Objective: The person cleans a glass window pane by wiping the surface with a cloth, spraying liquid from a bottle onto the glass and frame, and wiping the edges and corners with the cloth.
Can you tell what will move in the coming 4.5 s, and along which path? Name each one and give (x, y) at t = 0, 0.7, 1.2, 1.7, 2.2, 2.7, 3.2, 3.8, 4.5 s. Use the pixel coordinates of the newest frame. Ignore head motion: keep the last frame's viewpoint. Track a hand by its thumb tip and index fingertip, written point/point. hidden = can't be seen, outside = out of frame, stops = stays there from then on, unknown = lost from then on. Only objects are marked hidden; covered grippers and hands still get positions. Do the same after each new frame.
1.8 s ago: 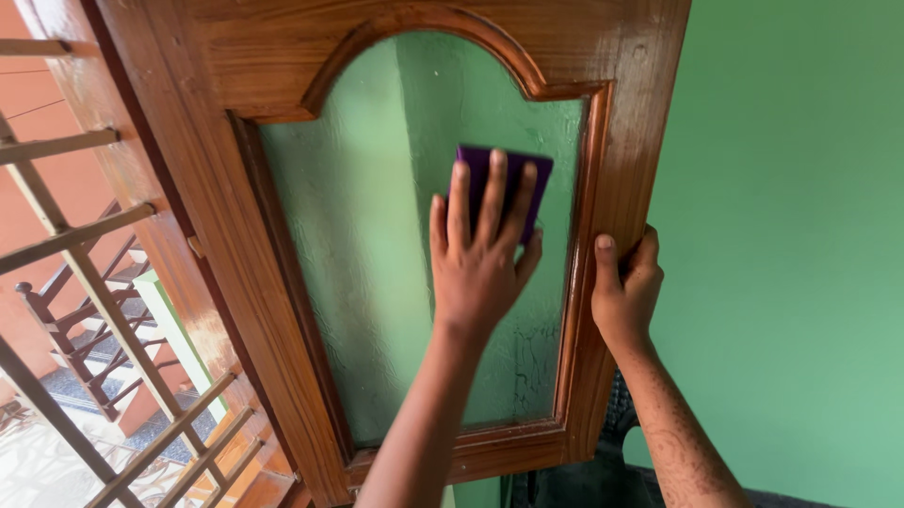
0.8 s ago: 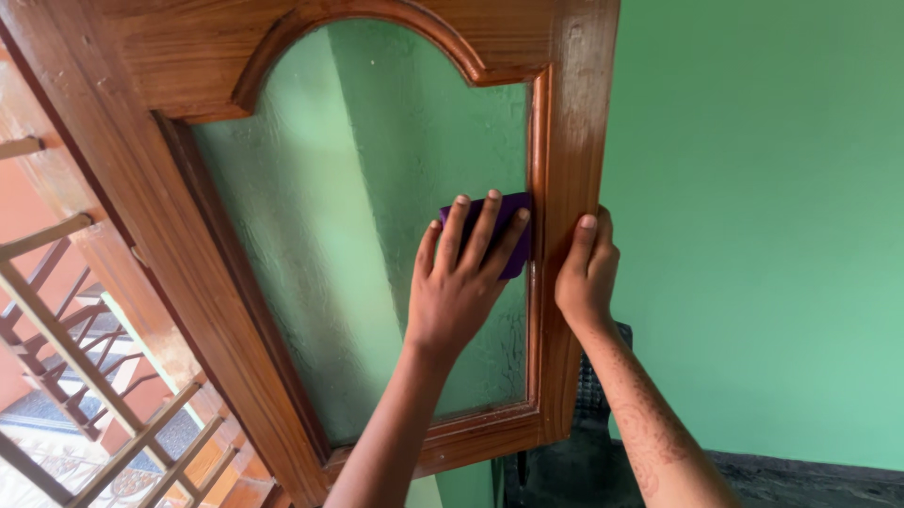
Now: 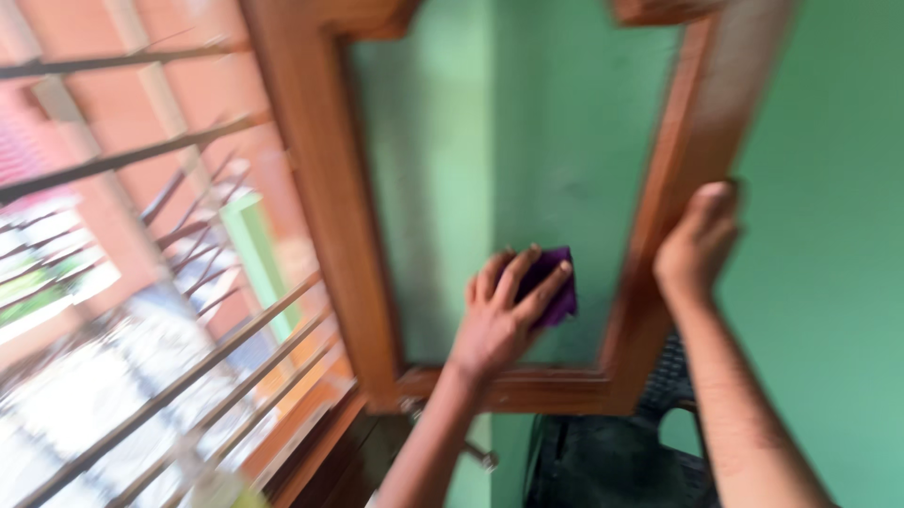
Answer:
purple cloth: (542, 286) (315, 393) (352, 250) (320, 83) (330, 160) (336, 190) (321, 95) (375, 356) (372, 346)
left hand: (545, 313)/(557, 264) (336, 400)/(299, 366) (364, 260)/(362, 223) (314, 114)/(325, 56) (339, 175)/(334, 123) (348, 204)/(341, 159) (329, 121)/(320, 65) (375, 371)/(387, 339) (368, 360)/(388, 327)

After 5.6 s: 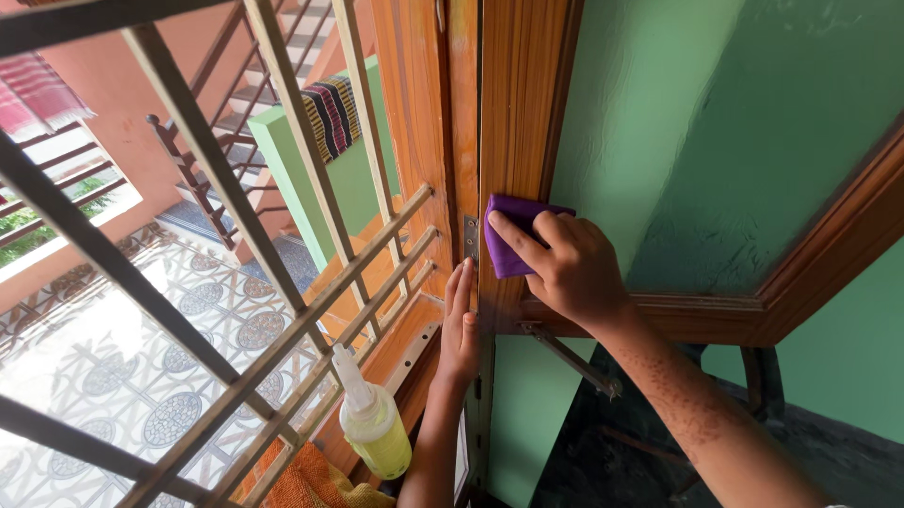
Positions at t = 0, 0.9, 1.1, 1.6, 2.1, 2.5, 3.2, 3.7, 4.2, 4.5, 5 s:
purple cloth: (520, 234) (511, 319) (535, 322) (578, 325) (661, 315) (592, 319) (619, 330) (684, 354) (649, 433) (615, 485) (620, 495)
spray bottle with yellow liquid: (371, 419) (371, 419) (371, 419) (371, 419) (371, 419) (371, 419) (381, 415) (389, 431) (550, 416) (575, 398) (592, 399)
left hand: (472, 316)/(464, 263) (483, 308)/(476, 261) (495, 300)/(474, 264) (515, 309)/(476, 265) (515, 311)/(476, 266) (517, 310)/(477, 266) (423, 408)/(331, 402) (429, 412)/(374, 377) (584, 419)/(539, 359) (618, 412)/(521, 333) (616, 413)/(582, 330)
right hand: (519, 258)/(492, 225) (511, 335)/(494, 327) (544, 335)/(521, 318) (575, 348)/(584, 312) (656, 327)/(663, 291) (590, 314)/(594, 289) (617, 329)/(610, 302) (677, 352)/(679, 321) (635, 435)/(629, 408) (623, 480)/(610, 441) (621, 489)/(613, 452)

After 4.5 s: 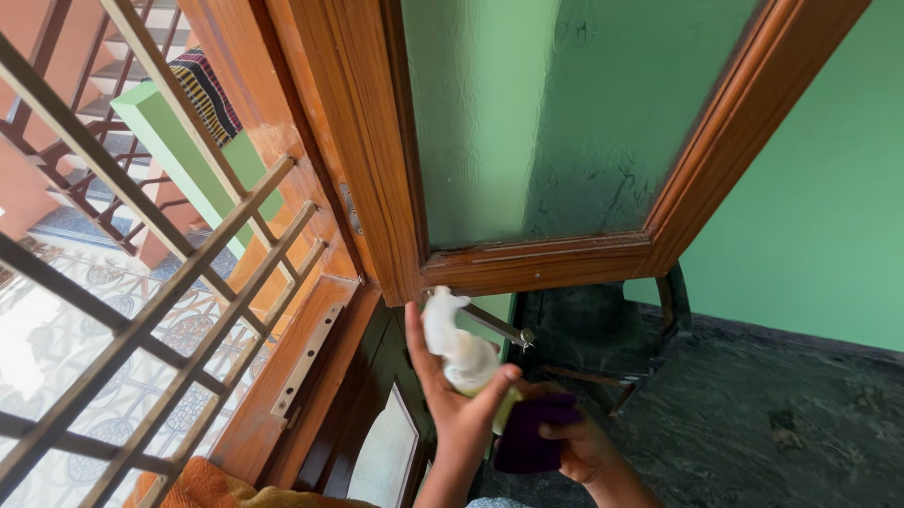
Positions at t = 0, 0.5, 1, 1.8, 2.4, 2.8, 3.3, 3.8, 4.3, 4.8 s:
purple cloth: (537, 432) (549, 438) (593, 419) (640, 421) (610, 387) (592, 359) (585, 356) (594, 341) (552, 268) (533, 270)
spray bottle with yellow liquid: (470, 363) (493, 361) (526, 361) (613, 339) (543, 346) (481, 355) (467, 356) (511, 355) (327, 371) (303, 381)
left hand: (516, 368)/(419, 306) (520, 368)/(484, 292) (556, 362)/(534, 307) (641, 351)/(629, 294) (570, 353)/(554, 300) (511, 353)/(491, 308) (499, 352)/(476, 306) (540, 364)/(520, 306) (374, 355)/(283, 313) (340, 353)/(241, 342)
right hand: (543, 426)/(530, 392) (548, 432)/(540, 399) (585, 409)/(571, 379) (644, 407)/(637, 389) (614, 375)/(614, 360) (597, 345)/(599, 328) (590, 343)/(590, 327) (598, 328)/(602, 313) (549, 278)/(541, 250) (527, 275)/(519, 254)

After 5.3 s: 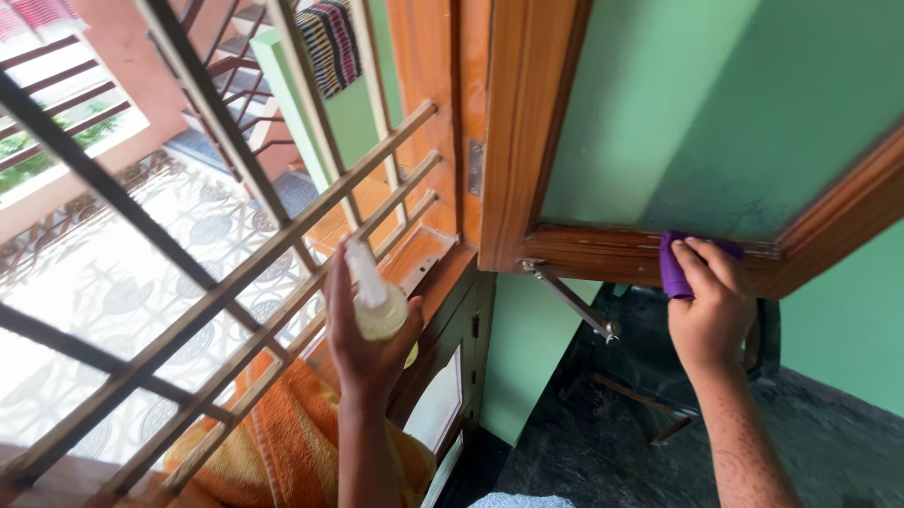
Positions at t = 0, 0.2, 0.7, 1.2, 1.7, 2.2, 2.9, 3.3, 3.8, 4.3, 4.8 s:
purple cloth: (689, 262) (688, 263) (688, 265) (682, 266) (682, 265) (691, 262) (686, 269) (660, 267) (599, 265) (591, 259) (586, 256)
spray bottle with yellow liquid: (381, 305) (389, 297) (359, 313) (326, 353) stops
left hand: (420, 299)/(338, 244) (429, 305)/(347, 234) (399, 321)/(317, 310) (378, 346)/(277, 368) (385, 361)/(305, 386) (580, 276)/(559, 226) (538, 300)/(517, 256) (564, 264)/(536, 196) (558, 262)/(508, 212) stops
right hand: (683, 265)/(678, 242) (680, 265)/(676, 245) (684, 267)/(678, 249) (678, 270)/(672, 250) (677, 271)/(672, 249) (690, 278)/(682, 243) (678, 277)/(679, 246) (648, 275)/(655, 237) (582, 275)/(583, 244) (577, 272)/(575, 238) (569, 265)/(570, 237)

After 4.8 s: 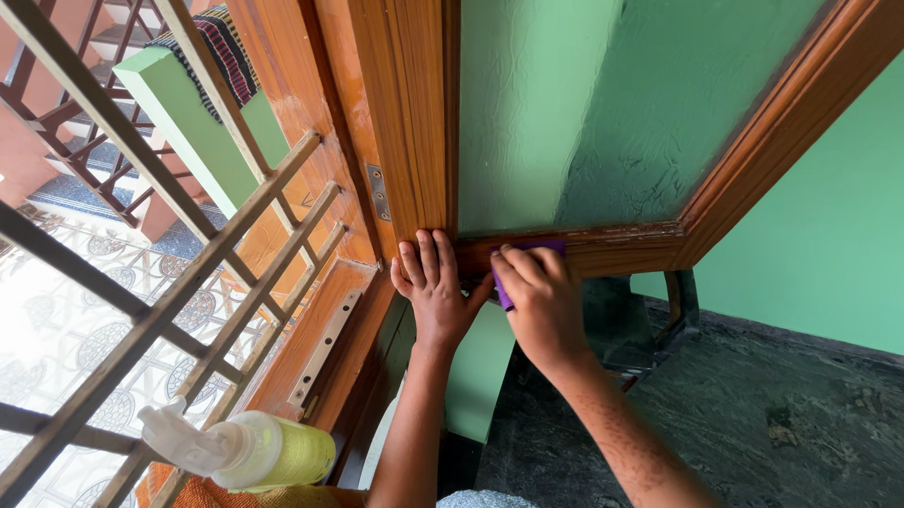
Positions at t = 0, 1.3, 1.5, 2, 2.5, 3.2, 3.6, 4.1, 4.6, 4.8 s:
purple cloth: (520, 270) (574, 268) (599, 260) (546, 263) (564, 270) (623, 272) (615, 282) (595, 347) (625, 387) (623, 399)
spray bottle with yellow liquid: (251, 449) (251, 449) (251, 449) (251, 449) (251, 449) (251, 449) (257, 451) (450, 403) (618, 361) (615, 359)
left hand: (493, 275)/(435, 234) (493, 277)/(433, 238) (493, 278)/(430, 238) (491, 279)/(428, 239) (494, 280)/(434, 239) (411, 403)/(345, 406) (309, 420)/(184, 454) (486, 392)/(384, 377) (650, 388)/(588, 274) (658, 376)/(593, 282)
right hand: (505, 281)/(500, 254) (567, 278)/(560, 251) (591, 270)/(583, 241) (540, 267)/(533, 240) (551, 275)/(546, 247) (618, 280)/(620, 249) (612, 286)/(604, 257) (598, 349)/(583, 326) (608, 375)/(582, 371) (611, 379)/(587, 375)

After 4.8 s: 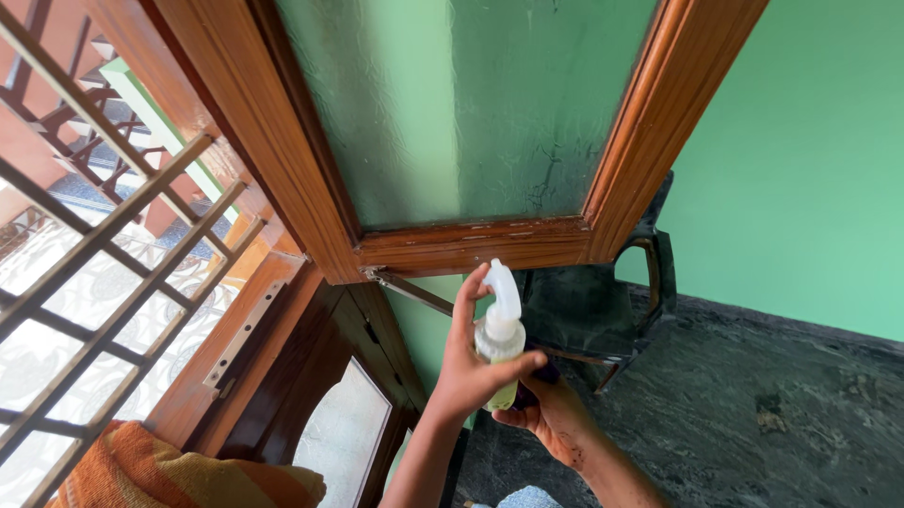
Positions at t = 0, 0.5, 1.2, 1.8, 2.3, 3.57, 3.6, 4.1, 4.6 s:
purple cloth: (534, 382) (541, 377) (565, 377) (567, 371) (572, 344) hidden hidden (563, 346) (552, 324)
spray bottle with yellow liquid: (499, 343) (498, 334) (530, 330) (521, 330) (518, 335) (536, 354) (539, 359) (524, 362) (525, 355)
left hand: (533, 360)/(482, 268) (528, 330)/(496, 279) (561, 326)/(535, 281) (551, 321)/(521, 286) (540, 338)/(492, 264) (573, 369)/(520, 264) (574, 374)/(518, 268) (550, 376)/(488, 272) (491, 334)/(464, 275)
right hand: (521, 363)/(505, 359) (528, 366)/(512, 361) (554, 363)/(538, 357) (558, 361)/(543, 360) (569, 344)/(547, 333) (554, 360)/(531, 377) (551, 363)/(529, 382) (554, 349)/(556, 330) (504, 349)/(532, 274)

